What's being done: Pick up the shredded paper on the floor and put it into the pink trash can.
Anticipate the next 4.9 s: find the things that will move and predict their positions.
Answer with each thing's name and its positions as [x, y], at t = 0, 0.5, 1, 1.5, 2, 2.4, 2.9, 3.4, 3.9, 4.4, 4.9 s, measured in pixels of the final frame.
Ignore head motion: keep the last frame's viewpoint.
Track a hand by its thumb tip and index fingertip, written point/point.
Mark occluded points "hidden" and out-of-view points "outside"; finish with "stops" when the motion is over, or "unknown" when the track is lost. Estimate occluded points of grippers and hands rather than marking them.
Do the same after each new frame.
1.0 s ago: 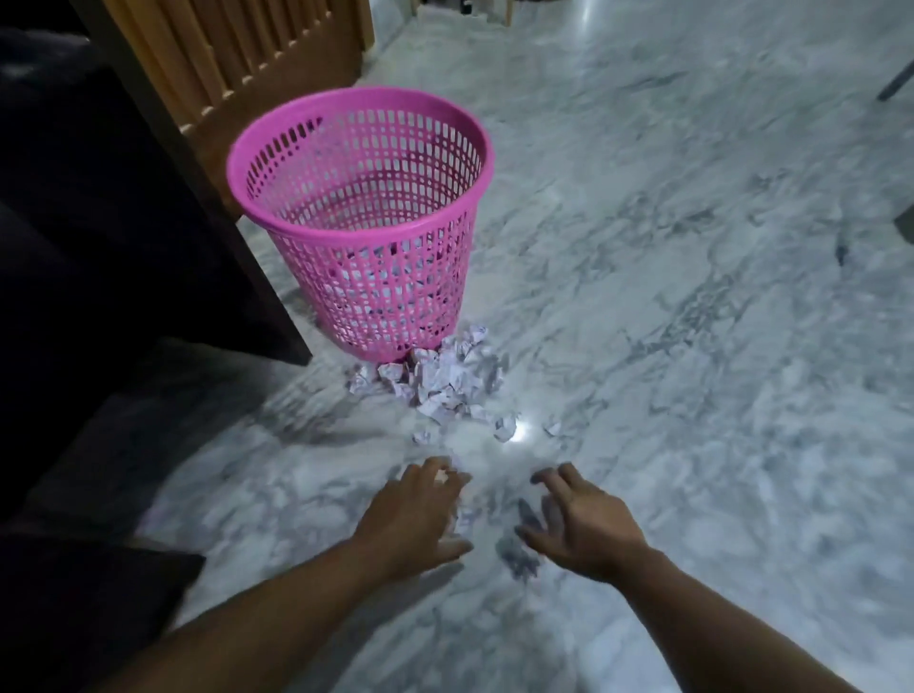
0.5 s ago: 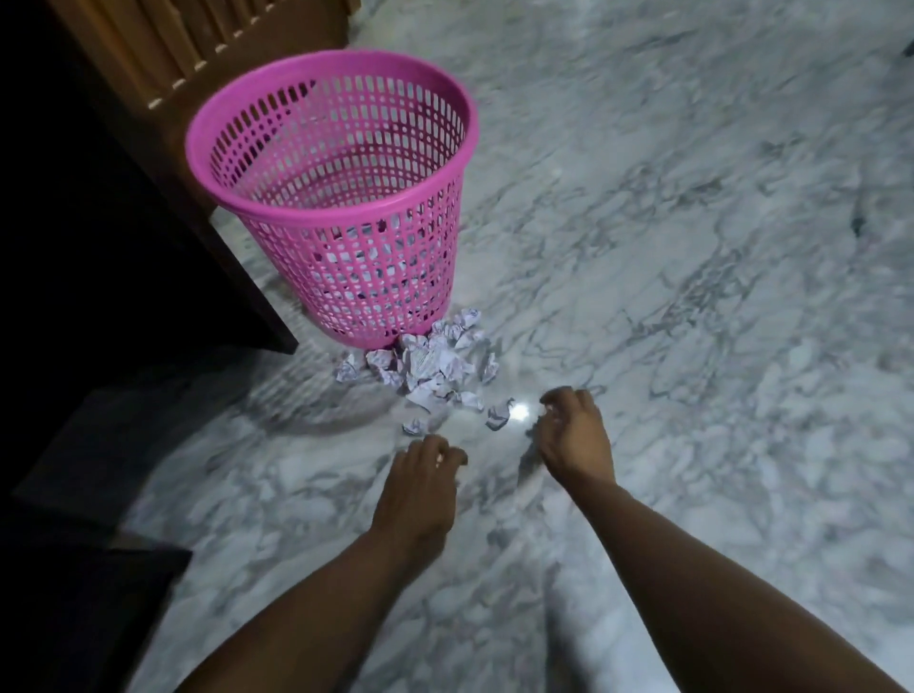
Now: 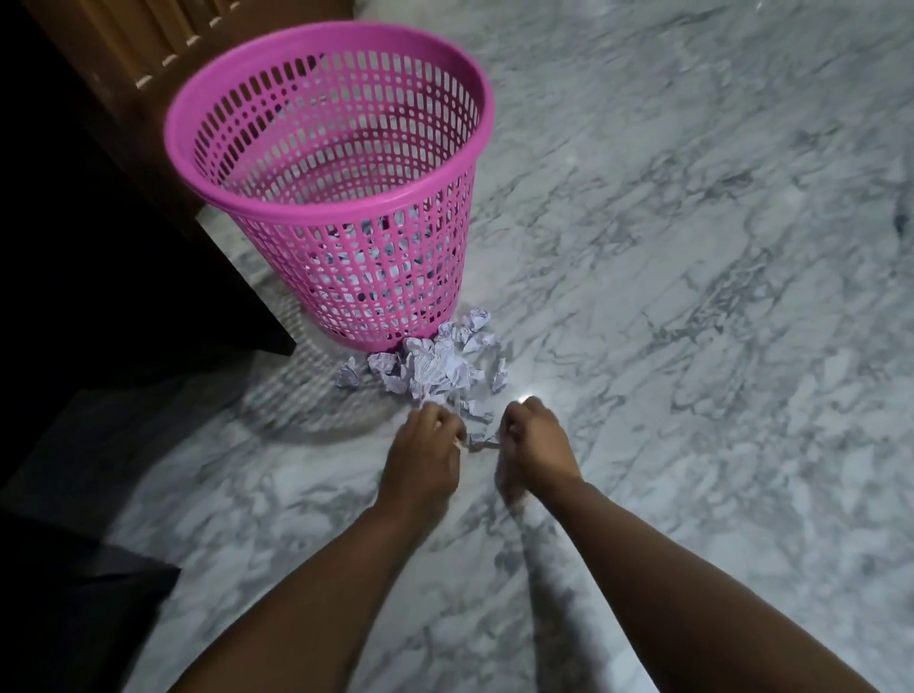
large bunch of crumpled white paper: [428, 370] [401, 388] [446, 433] [465, 363] outside hidden hidden hidden hidden hidden hidden
handful of crumpled white paper: hidden [410, 363] [410, 363] [410, 363] [410, 363] [410, 363] [410, 363] [410, 363] [415, 367] [415, 369] [404, 393]
handful of crumpled white paper: [470, 330] [470, 330] [470, 330] [470, 330] [470, 330] [470, 330] [470, 330] [470, 330] [470, 330] [448, 336] [474, 383]
left hand: [448, 451]/[460, 440] [381, 402]/[376, 355] [408, 437]/[419, 419] [400, 373]/[396, 382] outside [317, 166]/[341, 134] [461, 499]/[462, 484] [458, 430]/[466, 406] [423, 397]/[434, 373] [418, 397]/[433, 357] [400, 404]/[409, 399]
right hand: [510, 442]/[507, 437] [410, 414]/[415, 375] [461, 453]/[449, 419] [503, 322]/[493, 338] outside [486, 99]/[470, 75] [506, 495]/[506, 488] [473, 389]/[488, 354] [498, 384]/[500, 381] [438, 351]/[453, 321] [470, 386]/[474, 388]

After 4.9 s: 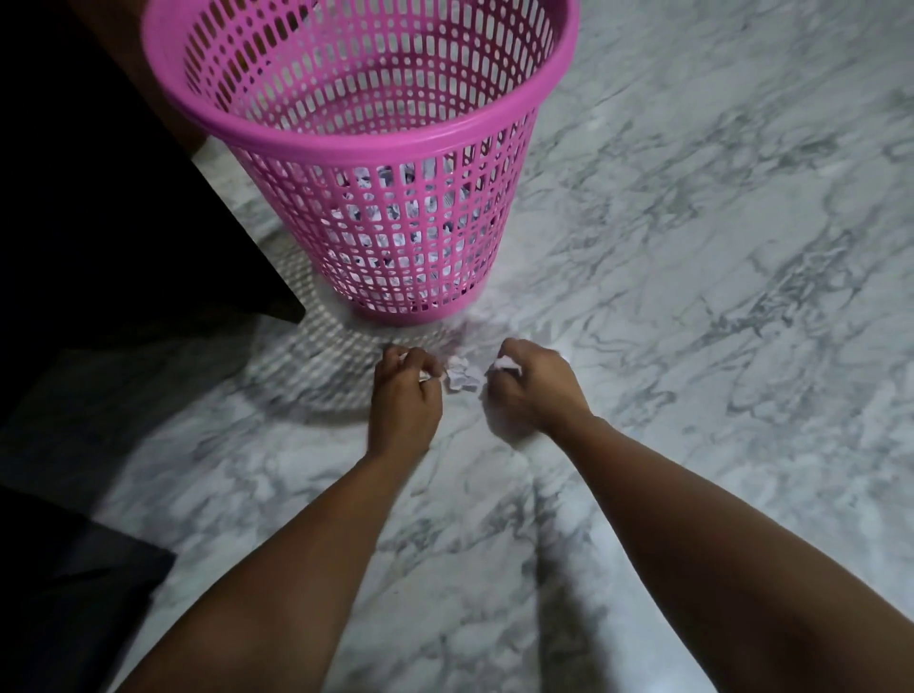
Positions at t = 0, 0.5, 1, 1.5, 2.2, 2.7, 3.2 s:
handful of crumpled white paper: [426, 372] [465, 359] [417, 404] [424, 397] [450, 410] [457, 354] [347, 57]
handful of crumpled white paper: [506, 366] [575, 349] [573, 345] [631, 380] [474, 395] [630, 256] [392, 17]
left hand: [423, 386]/[434, 381] [462, 391]/[476, 360] [401, 390]/[396, 390] [419, 419]/[427, 415] [449, 419]/[443, 407] [470, 363]/[460, 362] [335, 51]/outside
right hand: [503, 370]/[507, 372] [580, 349]/[576, 341] [573, 347]/[568, 362] [641, 342]/[614, 377] [474, 394]/[485, 388] [613, 250]/[603, 271] [369, 30]/outside

